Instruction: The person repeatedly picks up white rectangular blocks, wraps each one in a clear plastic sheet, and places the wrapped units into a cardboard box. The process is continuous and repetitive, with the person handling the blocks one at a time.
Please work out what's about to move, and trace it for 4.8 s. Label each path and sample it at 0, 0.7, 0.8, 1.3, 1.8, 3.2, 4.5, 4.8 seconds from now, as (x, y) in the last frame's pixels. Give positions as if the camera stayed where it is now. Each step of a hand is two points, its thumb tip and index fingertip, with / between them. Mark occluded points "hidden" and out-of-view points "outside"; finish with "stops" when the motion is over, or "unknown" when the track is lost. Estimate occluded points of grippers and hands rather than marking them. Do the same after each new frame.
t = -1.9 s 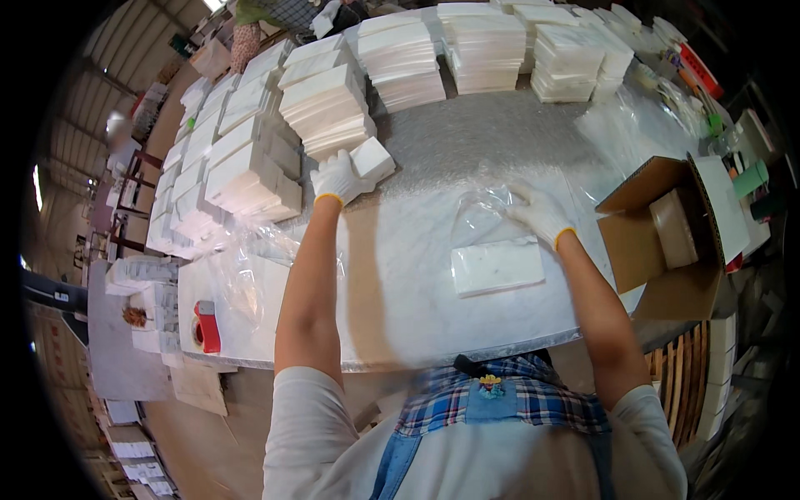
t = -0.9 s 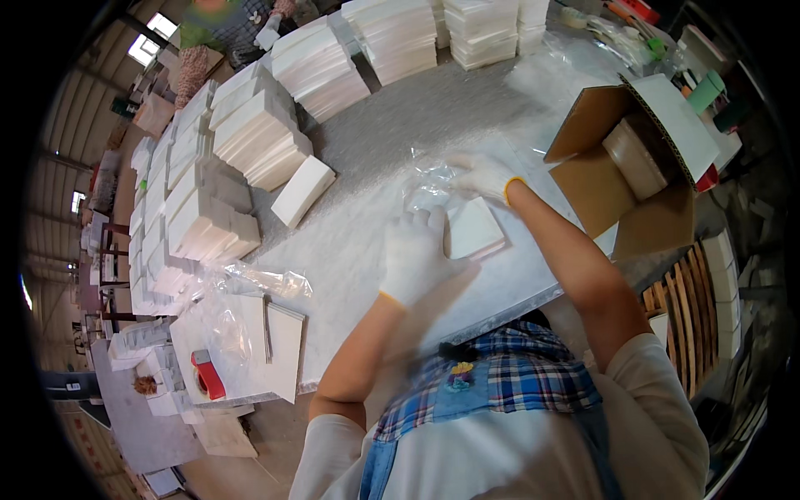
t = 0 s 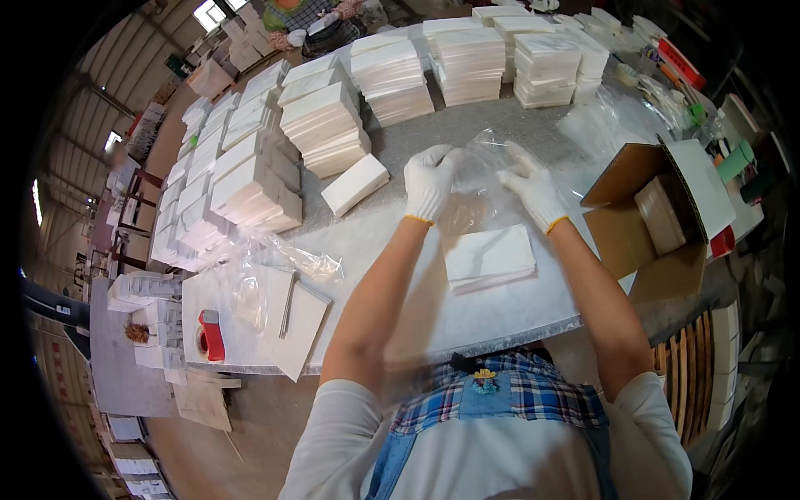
white rectangular tile: (354, 182) (354, 182) (354, 182) (354, 182) (355, 178) (486, 248) stops
clear plastic sheet: (478, 181) (511, 278) (511, 305) (492, 289) (494, 290) (515, 304) (483, 241) (481, 238)
left hand: (459, 154)/(457, 156) (477, 297)/(482, 291) (485, 344)/(489, 332) (468, 366)/(469, 357) (364, 195)/(340, 172) (455, 278)/(454, 218) (388, 193)/(367, 177) (366, 202)/(350, 172)
right hand: (499, 178)/(506, 151) (559, 284)/(547, 270) (555, 337)/(545, 324) (523, 354)/(514, 346) (520, 355)/(511, 348) (539, 357)/(525, 350) (500, 211)/(497, 196) (501, 209)/(499, 197)

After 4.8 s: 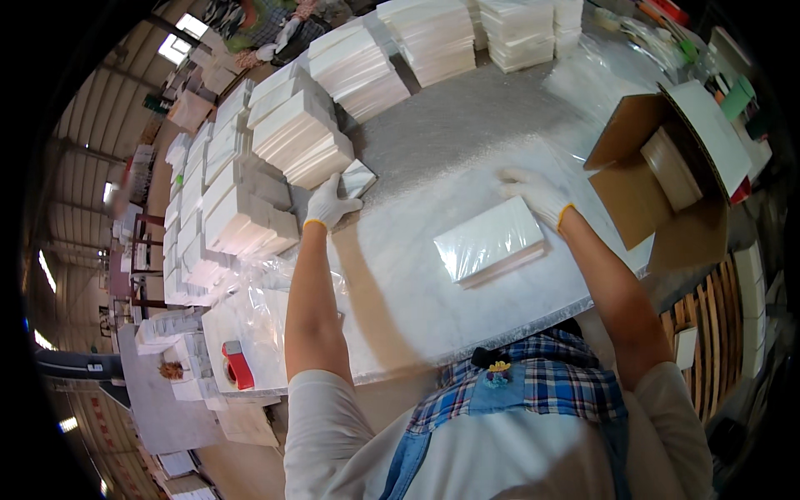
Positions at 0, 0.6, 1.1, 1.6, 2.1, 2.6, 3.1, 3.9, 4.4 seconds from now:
grey-veined white tile: (351, 182) (370, 181) (507, 229) (492, 237) (492, 237) (492, 237) (497, 235) (501, 233) (486, 232)
clear plastic sheet: (485, 221) (479, 218) (485, 189) (482, 183) (479, 195) (486, 241) (496, 243) (502, 241) (489, 240)
left hand: (360, 204)/(339, 176) (378, 203)/(357, 177) (495, 251)/(480, 203) (424, 210)/(420, 216) (443, 210)/(446, 204) (459, 274)/(457, 252) (484, 263)/(469, 210) (478, 256)/(482, 213) (448, 227)/(447, 230)
right hand: (500, 188)/(498, 173) (498, 190)/(491, 176) (499, 183)/(488, 176) (475, 156)/(465, 128) (525, 194)/(504, 151) (539, 248)/(527, 243) (538, 255)/(524, 249) (555, 242)/(558, 223) (494, 203)/(504, 192)

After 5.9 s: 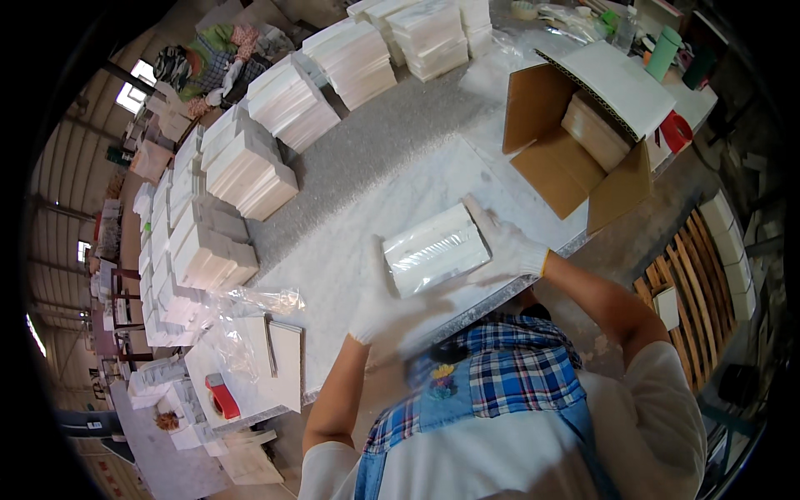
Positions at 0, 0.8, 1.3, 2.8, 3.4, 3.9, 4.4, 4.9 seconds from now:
stack of white marble tiles: (435, 250) (352, 291) (358, 288) (561, 138) hidden hidden hidden hidden
clear plastic sheet: (435, 250) (352, 290) (359, 288) (557, 140) hidden hidden hidden hidden
white cardboard box with brown interior: (588, 130) (588, 130) (588, 130) (561, 114) (561, 113) (559, 114) (546, 110) (566, 112)
left hand: (442, 296)/(389, 240) (379, 304)/(352, 270) (386, 320)/(354, 274) (567, 126)/(567, 117) (583, 109)/(588, 109) (574, 120)/(574, 112) (551, 119)/(553, 114) (567, 206)/(561, 186)
right hand: (470, 280)/(470, 196) (375, 317)/(326, 279) (393, 326)/(356, 238) (634, 72)/(633, 71) (634, 73)/(634, 73) (633, 70)/(633, 75) (623, 80)/(623, 86) (621, 63)/(618, 57)

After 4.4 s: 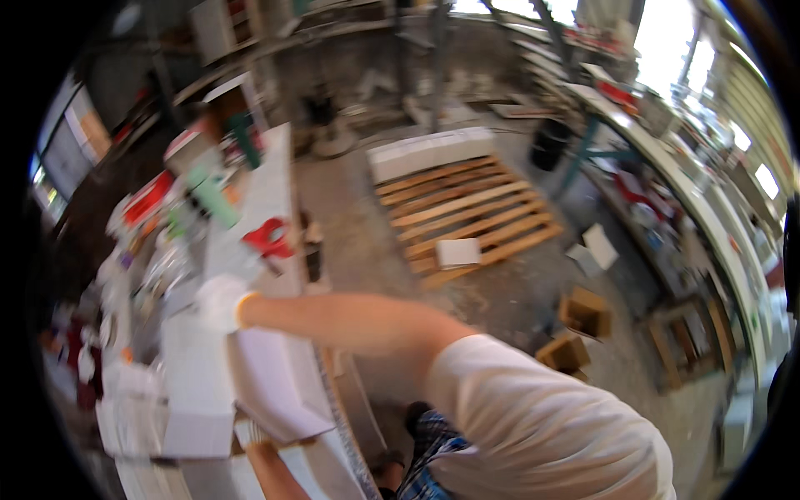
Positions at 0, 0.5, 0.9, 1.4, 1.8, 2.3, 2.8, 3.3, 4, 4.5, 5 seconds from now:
white cardboard box with brown interior: (225, 381) (230, 367) (240, 362) (233, 353) (226, 341) (227, 376) (254, 420) (244, 343) (243, 355) (235, 358) (228, 389)
left hand: (232, 387)/(230, 373) (305, 435)/(289, 424) (314, 422)/(298, 411) (305, 376)/(287, 374) (283, 366)/(272, 372) (298, 410)/(279, 423) (318, 445)/(300, 449) (290, 390)/(266, 391) (202, 406)/(163, 378) (183, 420)/(190, 430) (216, 464)/(212, 466)
right hand: (203, 317)/(211, 311) (186, 321)/(182, 309) (191, 310)/(186, 304) (193, 305)/(187, 299) (195, 283)/(209, 274) (199, 317)/(207, 311) (214, 342)/(212, 343) (301, 289)/(295, 289) (256, 372)/(265, 316) (254, 360)/(259, 308) (233, 364)/(223, 331)

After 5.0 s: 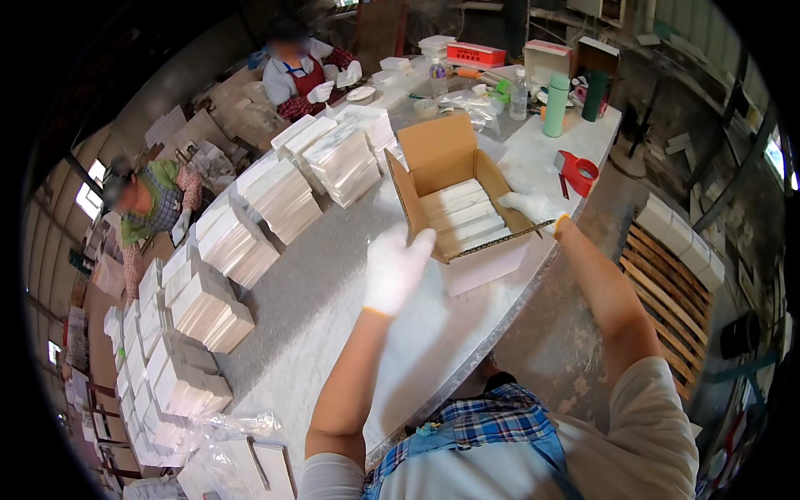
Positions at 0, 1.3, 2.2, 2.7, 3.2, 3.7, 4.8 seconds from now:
white cardboard box with brown interior: (462, 212) (470, 208) (489, 230) (486, 234) (482, 235) (496, 232) (492, 229)
left hand: (428, 232)/(415, 230) (465, 260)/(463, 254) (490, 288)/(461, 270) (452, 266)/(420, 238) (408, 258)/(424, 256) (432, 253)/(424, 258) (433, 206)/(428, 230)
right hand: (504, 203)/(507, 180) (501, 261)/(489, 242) (528, 296)/(516, 278) (453, 289)/(467, 274) (421, 244)/(427, 247) (438, 249)/(442, 247) (428, 251)/(439, 244)

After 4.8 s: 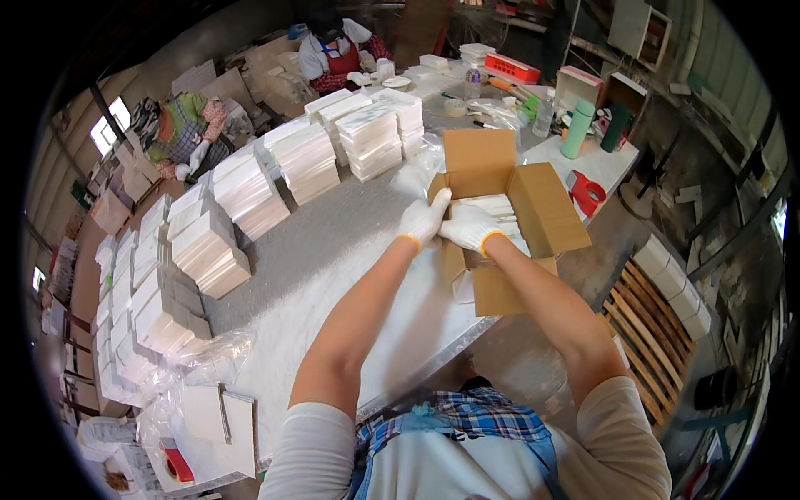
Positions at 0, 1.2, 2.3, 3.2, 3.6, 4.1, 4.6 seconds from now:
white cardboard box with brown interior: (500, 222) (477, 232) stops
clear plastic sheet: hidden (204, 367) (189, 387) (186, 385) (185, 384) (207, 389) (336, 366)
left hand: (450, 191)/(440, 215) (225, 338)/(218, 329) (167, 384)/(169, 396) (177, 399)/(174, 397) (177, 390)/(177, 390) (210, 384)/(210, 384) (351, 385)/(345, 381)
right hand: (438, 230)/(448, 229) (385, 376)/(379, 369) (405, 358)/(401, 352) (400, 359)/(396, 354) (393, 359)/(390, 356) (398, 357)/(392, 350) (327, 344)/(331, 325)

